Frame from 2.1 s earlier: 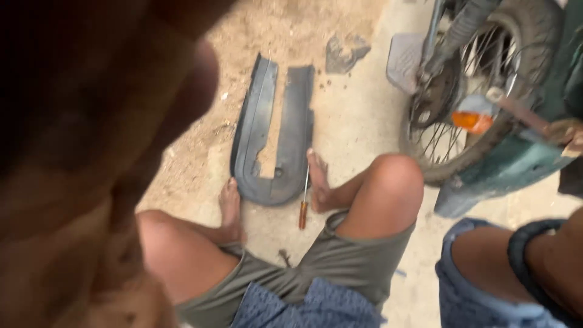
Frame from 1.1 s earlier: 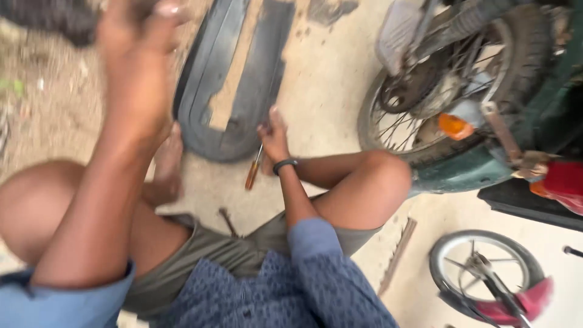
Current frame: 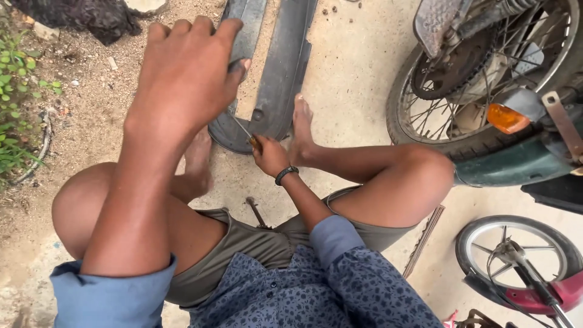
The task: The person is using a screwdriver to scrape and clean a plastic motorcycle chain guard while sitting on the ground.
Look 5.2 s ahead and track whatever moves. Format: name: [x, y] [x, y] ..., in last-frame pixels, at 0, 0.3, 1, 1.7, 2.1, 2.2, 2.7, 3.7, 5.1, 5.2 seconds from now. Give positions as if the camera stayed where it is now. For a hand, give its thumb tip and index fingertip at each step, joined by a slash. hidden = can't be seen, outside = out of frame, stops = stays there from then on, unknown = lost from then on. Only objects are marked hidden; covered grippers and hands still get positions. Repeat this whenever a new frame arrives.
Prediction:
screwdriver with amber handle: [251, 138] [248, 152] [246, 145] [240, 138] [237, 139] [237, 140] [254, 140] [267, 129] [286, 134] [286, 132]
left hand: [242, 65]/[233, 23] [240, 64]/[231, 22] [231, 77]/[221, 37] [240, 84]/[237, 45] [249, 86]/[246, 50] [248, 88]/[246, 49] [249, 87]/[248, 46] [251, 90]/[249, 49] [255, 86]/[251, 50] [255, 86]/[251, 51]
right hand: [257, 147]/[259, 134] [262, 158]/[256, 146] [262, 144]/[256, 138] [250, 146]/[244, 137] [244, 148]/[240, 142] [244, 150]/[240, 145] [262, 147]/[258, 144] [272, 142]/[269, 134] [290, 131]/[300, 100] [293, 136]/[304, 92]

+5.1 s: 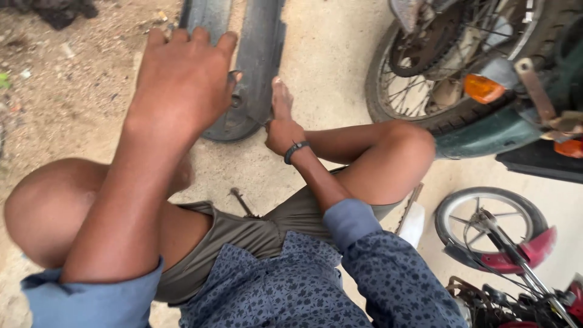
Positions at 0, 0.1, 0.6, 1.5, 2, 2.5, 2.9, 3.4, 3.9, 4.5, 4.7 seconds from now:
screwdriver with amber handle: [265, 127] [266, 124] [269, 93] [273, 99] [269, 103] [260, 100] [271, 101] [276, 124] [273, 112] [279, 100] [279, 102]
left hand: [232, 77]/[225, 38] [233, 76]/[226, 40] [224, 84]/[228, 45] [238, 81]/[242, 46] [249, 81]/[245, 47] [231, 75]/[240, 47] [239, 73]/[242, 41] [253, 81]/[257, 40] [258, 77]/[255, 58] [235, 62]/[241, 46] [237, 57]/[245, 41]
right hand: [270, 122]/[278, 90] [273, 127]/[282, 82] [273, 104]/[277, 78] [279, 104]/[282, 103] [275, 107]/[275, 102] [266, 105]/[261, 96] [276, 103]/[278, 102] [277, 137]/[280, 126] [276, 124]/[280, 101] [279, 102]/[283, 102] [281, 110]/[283, 109]

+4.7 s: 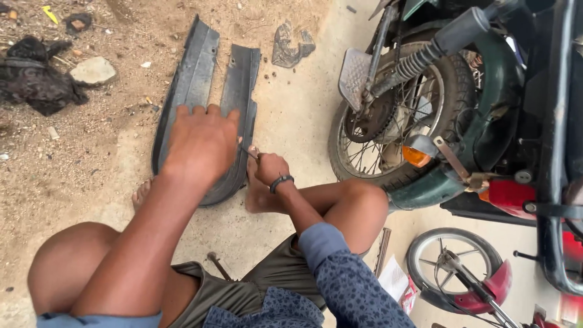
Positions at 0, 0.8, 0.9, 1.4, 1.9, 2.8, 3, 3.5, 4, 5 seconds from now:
screwdriver with amber handle: [255, 158] [255, 88] [254, 81] [259, 84] [248, 136] [250, 132] [251, 140] [247, 136] [249, 138] [252, 135]
left hand: [223, 133]/[228, 119] [255, 203]/[261, 179] [253, 201]/[261, 172] [248, 194]/[256, 163] [257, 210]/[260, 194] [255, 213]/[261, 195] [254, 208]/[259, 191] [259, 202]/[259, 191] [252, 210]/[257, 192] [254, 207]/[258, 190]
right hand: [258, 165]/[259, 163] [259, 103]/[258, 95] [257, 94]/[257, 87] [263, 97]/[262, 89] [253, 148]/[251, 137] [251, 144]/[253, 133] [253, 148]/[253, 137] [250, 147]/[250, 136] [255, 151]/[254, 137] [253, 145]/[253, 137]

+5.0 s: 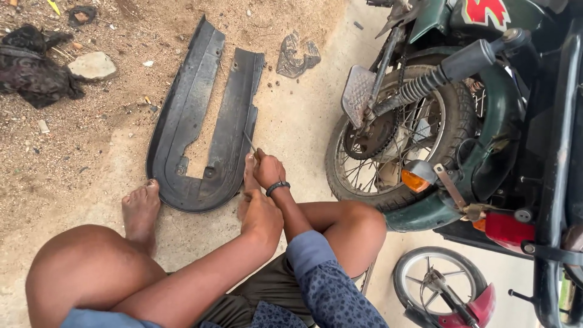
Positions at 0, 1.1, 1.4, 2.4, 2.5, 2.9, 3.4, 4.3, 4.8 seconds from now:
screwdriver with amber handle: [256, 150] [255, 149] [254, 145] [252, 146] [255, 150] [253, 149] [254, 141] [250, 172] [248, 175]
left hand: [257, 228]/[262, 210] [252, 228]/[260, 206] [254, 227]/[259, 210] [259, 222]/[262, 205] [260, 220]/[262, 204] [259, 221]/[262, 203] [259, 193]/[259, 175] [258, 238]/[261, 221] [253, 235]/[257, 218]
right hand: [257, 160]/[257, 152] [258, 159]/[258, 149] [255, 158]/[256, 145] [250, 157]/[252, 148] [254, 161]/[255, 152] [255, 157]/[255, 147] [241, 161]/[250, 151] [249, 183]/[256, 182] [245, 194]/[252, 187]

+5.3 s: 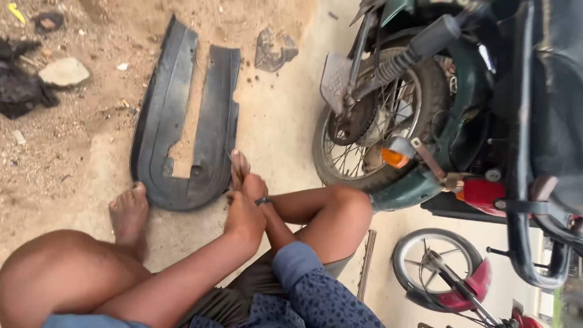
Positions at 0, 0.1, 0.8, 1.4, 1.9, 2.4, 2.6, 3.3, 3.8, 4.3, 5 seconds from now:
screwdriver with amber handle: [240, 171] [236, 158] [230, 146] [230, 143] [246, 95] [234, 125] [226, 135] [231, 122] [252, 108] [245, 110] [245, 130]
left hand: [245, 227]/[245, 212] [247, 226]/[248, 211] [243, 223]/[245, 198] [245, 212]/[245, 195] [229, 128]/[224, 111] outside outside [29, 6]/outside [112, 93]/[158, 48] [178, 97]/[174, 47] [186, 98]/[157, 113]
right hand: [231, 185]/[242, 178] [233, 175]/[240, 163] [231, 158]/[234, 143] [230, 152]/[233, 139] [264, 117]/[257, 100] [249, 141]/[240, 121] [242, 150]/[230, 130] [244, 139]/[241, 120] [265, 125]/[265, 109] [256, 128]/[253, 109] [260, 142]/[250, 121]

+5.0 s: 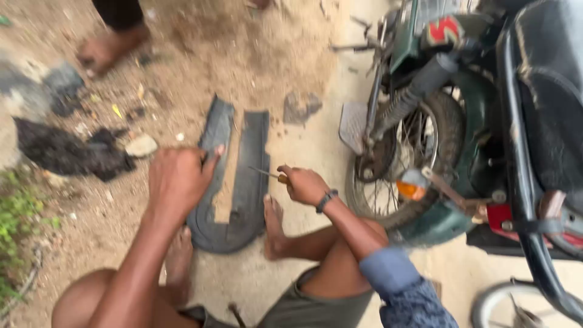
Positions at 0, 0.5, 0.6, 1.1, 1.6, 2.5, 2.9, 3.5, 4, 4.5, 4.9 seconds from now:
screwdriver with amber handle: [277, 177] [263, 200] [260, 198] [254, 177] [253, 178] [262, 189] [275, 189] [268, 164] [268, 156] [253, 180] [223, 198]
left hand: [221, 156]/[203, 168] [217, 149]/[210, 132] [216, 148]/[208, 131] [218, 152]/[211, 135] [217, 153]/[209, 139] [236, 172]/[228, 156] [252, 184]/[247, 166] [243, 182]/[236, 157] [247, 174]/[239, 151] [228, 149]/[220, 126] [229, 145]/[224, 119]
right hand: [291, 186]/[281, 170] [268, 210]/[263, 203] [266, 208]/[261, 200] [257, 193]/[256, 179] [254, 195]/[255, 180] [267, 204]/[267, 197] [273, 200]/[273, 197] [268, 180]/[271, 166] [266, 168]/[268, 168] [255, 190]/[257, 183] [227, 205]/[228, 194]

